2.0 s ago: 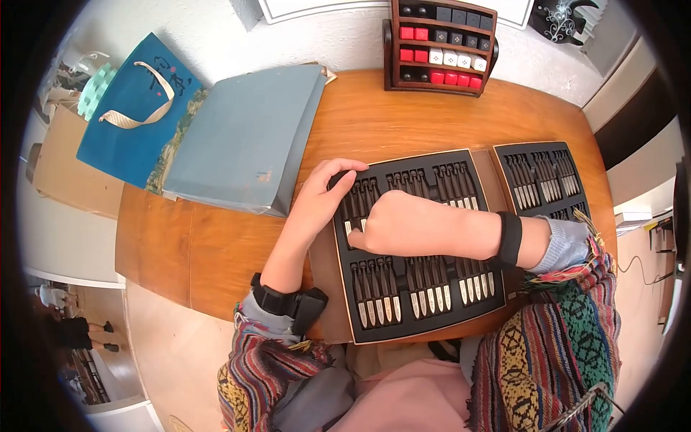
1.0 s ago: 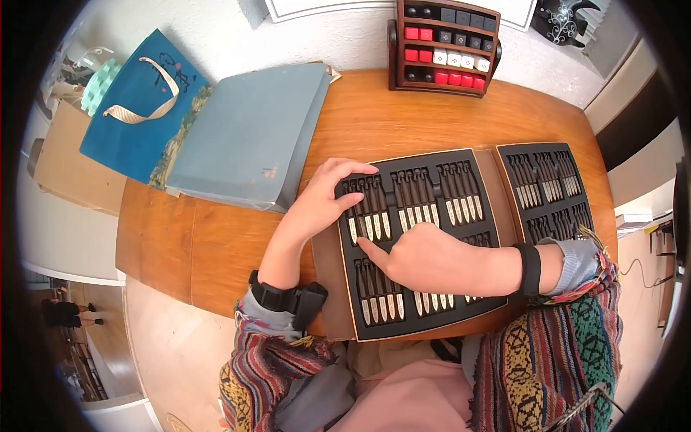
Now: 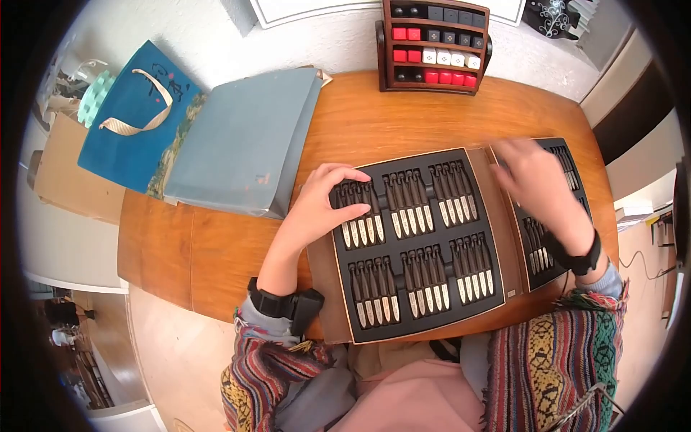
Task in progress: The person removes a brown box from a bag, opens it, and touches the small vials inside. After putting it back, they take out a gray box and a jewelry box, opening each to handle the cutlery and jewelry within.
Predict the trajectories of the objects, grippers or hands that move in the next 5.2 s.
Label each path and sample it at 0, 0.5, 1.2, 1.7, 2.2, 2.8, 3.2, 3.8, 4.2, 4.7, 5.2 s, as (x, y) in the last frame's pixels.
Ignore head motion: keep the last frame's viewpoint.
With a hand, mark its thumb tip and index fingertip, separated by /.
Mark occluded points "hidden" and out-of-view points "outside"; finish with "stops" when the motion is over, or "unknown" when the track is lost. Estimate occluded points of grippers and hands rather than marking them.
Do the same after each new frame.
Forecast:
left hand: (364, 211)/(363, 181) (371, 225)/(363, 181) (370, 225)/(362, 182) (370, 226)/(364, 182) (370, 225)/(364, 183) (369, 234)/(366, 181) (365, 210)/(364, 181) (362, 205)/(365, 181) (362, 204)/(364, 182) (360, 202)/(364, 183) (362, 190)/(360, 181)
right hand: (498, 171)/(489, 141) (539, 183)/(548, 152) (524, 240)/(533, 198) (555, 221)/(566, 189) (533, 258)/(543, 219) (459, 319)/(451, 269) (415, 286)/(402, 240) (404, 353)/(383, 304) (444, 295)/(426, 254) (577, 195)/(584, 178) (589, 190)/(580, 194)

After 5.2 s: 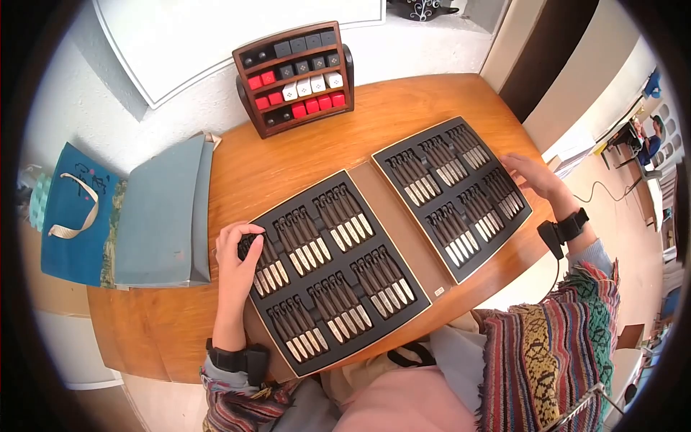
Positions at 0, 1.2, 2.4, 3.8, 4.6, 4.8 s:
brown vial gift box: (374, 244) (340, 259) (324, 274) (383, 222) (418, 217) (416, 222)
gray-blue paper bag: (165, 216) (165, 216) (165, 216) (165, 216) (170, 243) (169, 277)
left hand: (260, 240)/(257, 233) (199, 225)/(225, 214) (233, 319)/(239, 297) (333, 335)/(298, 206) (188, 299)/(187, 299) (180, 354)/(178, 353)
right hand: (503, 157)/(497, 163) (432, 178)/(375, 209) (364, 227)/(361, 185) (463, 116)/(421, 121) (469, 124)/(442, 135) (465, 127)/(439, 137)

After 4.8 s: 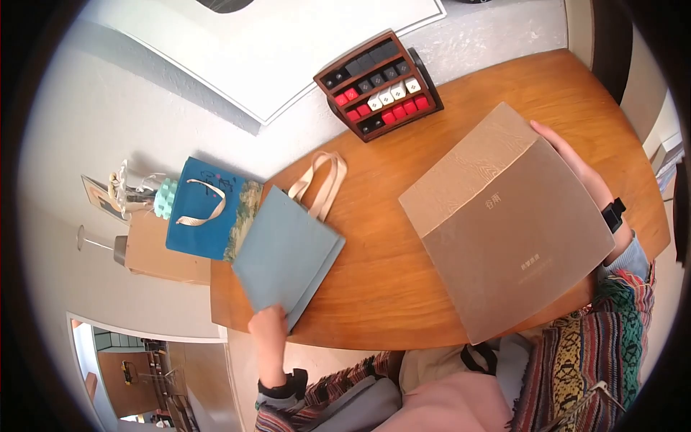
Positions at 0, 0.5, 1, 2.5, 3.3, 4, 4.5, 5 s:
brown vial gift box: (506, 221) (501, 224) (497, 230) (459, 220) (433, 219) (423, 229) (345, 212) (280, 198)
gray-blue paper bag: (286, 256) (274, 275) (297, 270) (371, 224) (355, 233) (357, 234) (276, 219) (277, 233)
left hand: (279, 315)/(278, 314) (316, 265)/(309, 243) (336, 262)/(326, 258) (410, 277)/(416, 249) (440, 301)/(454, 274) (426, 327)/(415, 320) (128, 210)/(141, 224) (207, 214)/(185, 195)
right hand: (536, 120)/(512, 134) (538, 140)/(518, 144) (523, 140)/(502, 156) (512, 169)/(492, 169) (494, 229)/(469, 224) (500, 202)/(480, 205) stops

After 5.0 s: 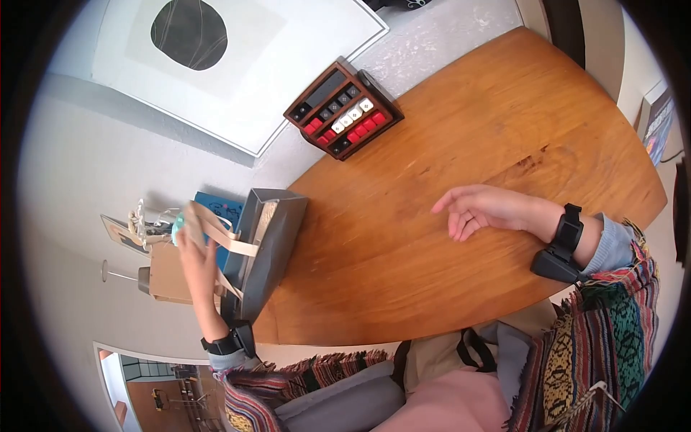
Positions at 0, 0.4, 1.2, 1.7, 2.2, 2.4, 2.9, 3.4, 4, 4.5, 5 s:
gray-blue paper bag: (265, 251) (244, 229) (249, 215) (261, 161) (259, 165) (246, 174) stops
bright blue illustrated gift bag: (218, 221) (218, 221) (218, 221) (218, 221) (218, 221) (218, 221) (218, 221) (220, 239) (217, 263) (226, 267) (238, 245)
left hand: (208, 239)/(190, 225) (158, 231)/(146, 225) (271, 252)/(246, 264) (288, 201)/(262, 215) (290, 201)/(266, 210) (270, 201)/(252, 206) (188, 260)/(171, 253) (201, 259)/(196, 266) (205, 282)/(202, 293) (221, 254)/(217, 261) (250, 232)/(251, 227)

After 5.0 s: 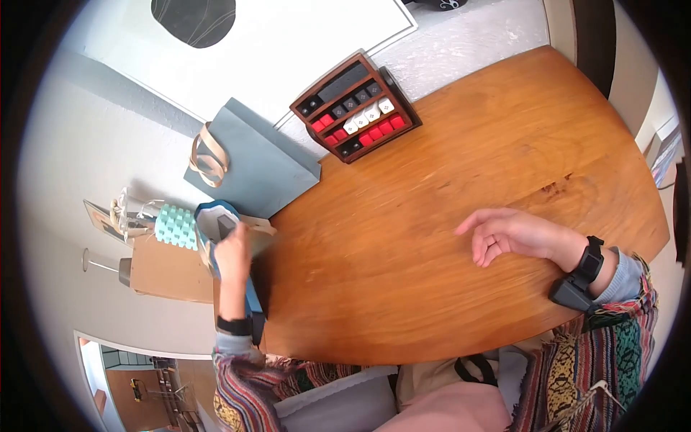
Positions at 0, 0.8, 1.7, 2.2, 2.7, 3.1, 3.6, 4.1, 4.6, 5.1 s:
gray-blue paper bag: (254, 160) (254, 160) (270, 240) (248, 216) (256, 195) (247, 176) stops
bright blue illustrated gift bag: (232, 254) (343, 279) (350, 281) stops
left hand: (243, 238)/(244, 232) (414, 382)/(428, 377) (260, 310)/(255, 284) (182, 211)/(177, 201) (239, 188)/(236, 165) (208, 216)/(203, 192) (247, 204)/(222, 191) (257, 213)/(238, 200) (412, 342)/(408, 331) (405, 357)/(360, 354)

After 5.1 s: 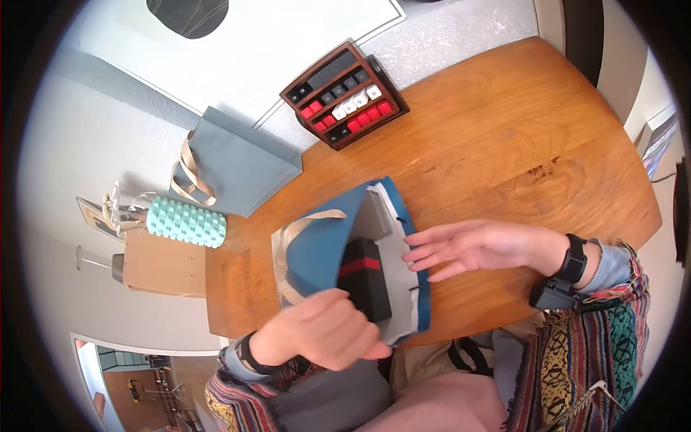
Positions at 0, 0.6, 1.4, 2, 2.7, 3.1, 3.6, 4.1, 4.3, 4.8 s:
bright blue illustrated gift bag: (340, 262) (344, 271) (315, 280) (309, 299) (263, 285) (254, 278) stops
black jewelry box with red ribbon: (364, 279) (387, 263) (465, 191) (447, 201) (447, 201) (447, 201) (456, 193) (428, 144) stops
long gray box: hidden hidden (335, 246) (334, 278) (332, 315) (409, 323) (447, 299) (383, 243) (371, 241) (382, 222)
left hand: (390, 335)/(344, 333) (417, 336)/(382, 332) (339, 337)/(308, 337) (339, 378)/(307, 369) (284, 318)/(276, 321) (278, 294)/(271, 296) (304, 298)/(296, 296) (323, 289)/(314, 276) (347, 278)/(336, 262) (351, 258)/(340, 258)
right hand: (438, 246)/(410, 245) (371, 279)/(389, 239) (507, 140)/(505, 127) (340, 268)/(323, 252) (386, 331)/(368, 285) (493, 328)/(452, 290) (522, 284)/(477, 248) (438, 240)/(404, 201) (417, 244)/(396, 200) (438, 214)/(442, 194)

